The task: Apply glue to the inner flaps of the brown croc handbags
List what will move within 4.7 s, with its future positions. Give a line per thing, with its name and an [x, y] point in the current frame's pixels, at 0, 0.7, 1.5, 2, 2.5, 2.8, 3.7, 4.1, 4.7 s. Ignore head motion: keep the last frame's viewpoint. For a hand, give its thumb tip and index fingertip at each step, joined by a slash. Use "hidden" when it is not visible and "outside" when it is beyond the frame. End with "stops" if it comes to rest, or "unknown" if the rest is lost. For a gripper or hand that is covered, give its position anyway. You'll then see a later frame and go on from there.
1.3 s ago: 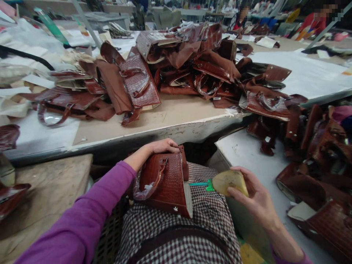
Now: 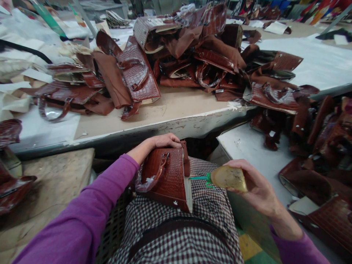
yellow glue bottle with green nozzle: [228, 178] [227, 177] [229, 188] [229, 192] [230, 193] [233, 184] [259, 189] [238, 189] [222, 181]
brown croc handbag: [164, 178] [165, 178] [165, 178] [165, 178] [166, 177] [166, 178] [159, 172] [157, 180] [156, 181]
left hand: [181, 148]/[178, 151] [182, 149]/[179, 151] [182, 149]/[179, 151] [183, 149]/[179, 151] [183, 149]/[178, 152] [183, 149]/[179, 152] [171, 144]/[170, 149] [159, 162]/[166, 164] [156, 165]/[163, 168]
right hand: [229, 187]/[229, 168] [228, 186]/[229, 167] [231, 196]/[228, 174] [230, 199]/[226, 176] [232, 202]/[228, 179] [233, 191]/[234, 172] [266, 189]/[252, 177] [239, 191]/[240, 178] [222, 184]/[226, 170]

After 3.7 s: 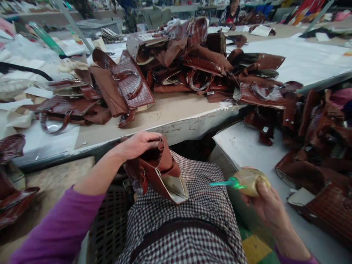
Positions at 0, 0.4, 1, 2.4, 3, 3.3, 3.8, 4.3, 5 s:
yellow glue bottle with green nozzle: [251, 182] [233, 185] [218, 178] [216, 178] [215, 175] [216, 173] [215, 174] [218, 178] [216, 186]
brown croc handbag: [155, 172] [153, 181] [152, 182] [149, 184] [147, 185] [147, 186] [147, 186] [147, 187] [146, 189]
left hand: [165, 146]/[165, 150] [155, 163]/[161, 165] [152, 167]/[159, 169] [150, 178]/[160, 179] [147, 178]/[157, 179] [148, 178]/[158, 179] [149, 179]/[159, 180] [150, 180]/[159, 182] [149, 181]/[157, 184]
right hand: [257, 181]/[244, 171] [234, 186]/[235, 174] [218, 181]/[221, 167] [216, 183]/[216, 169] [215, 179]/[217, 166] [215, 176]/[217, 164] [215, 178]/[216, 166] [217, 182]/[217, 169] [216, 183]/[217, 175]

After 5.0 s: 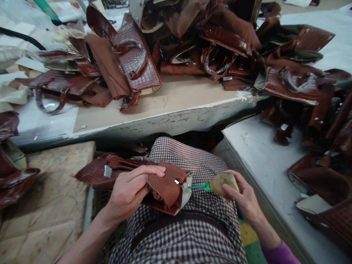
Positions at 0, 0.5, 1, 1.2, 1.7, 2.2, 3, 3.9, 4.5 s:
yellow glue bottle with green nozzle: [223, 185] [227, 191] [227, 193] [227, 200] [229, 202] [230, 201] [229, 200] [229, 202] [257, 200]
brown croc handbag: [149, 186] [147, 188] [146, 192] [147, 192] [150, 192] [151, 189] [151, 190] [151, 189] [156, 184]
left hand: [152, 177]/[161, 182] [150, 187]/[160, 190] [150, 195]/[162, 197] [151, 197]/[164, 198] [152, 195]/[164, 197] [152, 191]/[165, 192] [154, 190]/[166, 192] [155, 189]/[167, 192] [159, 166]/[159, 167]
right hand: [224, 183]/[225, 173] [228, 190]/[230, 179] [227, 190]/[227, 180] [227, 196]/[225, 186] [229, 201]/[229, 190] [230, 201]/[232, 189] [229, 202]/[231, 189] [229, 201]/[231, 190] [262, 196]/[244, 187]

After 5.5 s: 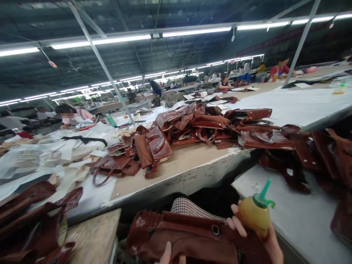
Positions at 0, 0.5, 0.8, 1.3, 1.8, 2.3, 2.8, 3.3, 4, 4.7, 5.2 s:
yellow glue bottle with green nozzle: [254, 215] [241, 207] [239, 205] [236, 202] [265, 237] [254, 229] [251, 227] [257, 240] [258, 234] [257, 243] [263, 253]
brown croc handbag: [190, 241] [199, 246] [191, 241] [191, 252] [182, 252] [184, 256] [185, 258] [186, 257] [188, 260] stops
right hand: [261, 211]/[241, 205] [247, 200]/[226, 209] unknown

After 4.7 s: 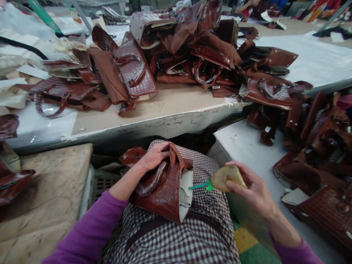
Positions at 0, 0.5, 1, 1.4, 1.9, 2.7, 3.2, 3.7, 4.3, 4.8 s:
yellow glue bottle with green nozzle: [227, 179] [229, 185] [230, 198] [235, 197] [231, 204] [234, 205] [236, 202] [232, 207] [262, 189] [232, 190]
brown croc handbag: [162, 187] [162, 188] [162, 190] [164, 190] [165, 189] [166, 189] [166, 188] [167, 189] [150, 155] [134, 200]
left hand: [177, 152]/[175, 155] [175, 152]/[173, 155] [173, 155]/[174, 156] [173, 155]/[173, 158] [173, 155]/[175, 157] [172, 156]/[175, 156] [174, 155]/[176, 157] [174, 155]/[176, 158] [154, 158]/[168, 155] [140, 214]/[148, 217]
right hand: [226, 182]/[227, 167] [228, 187]/[227, 172] [228, 198]/[227, 183] [233, 197]/[236, 185] [230, 204]/[230, 190] [233, 206]/[235, 191] [234, 202]/[237, 189] [232, 208]/[232, 193] [265, 187]/[259, 186] [233, 188]/[231, 179]

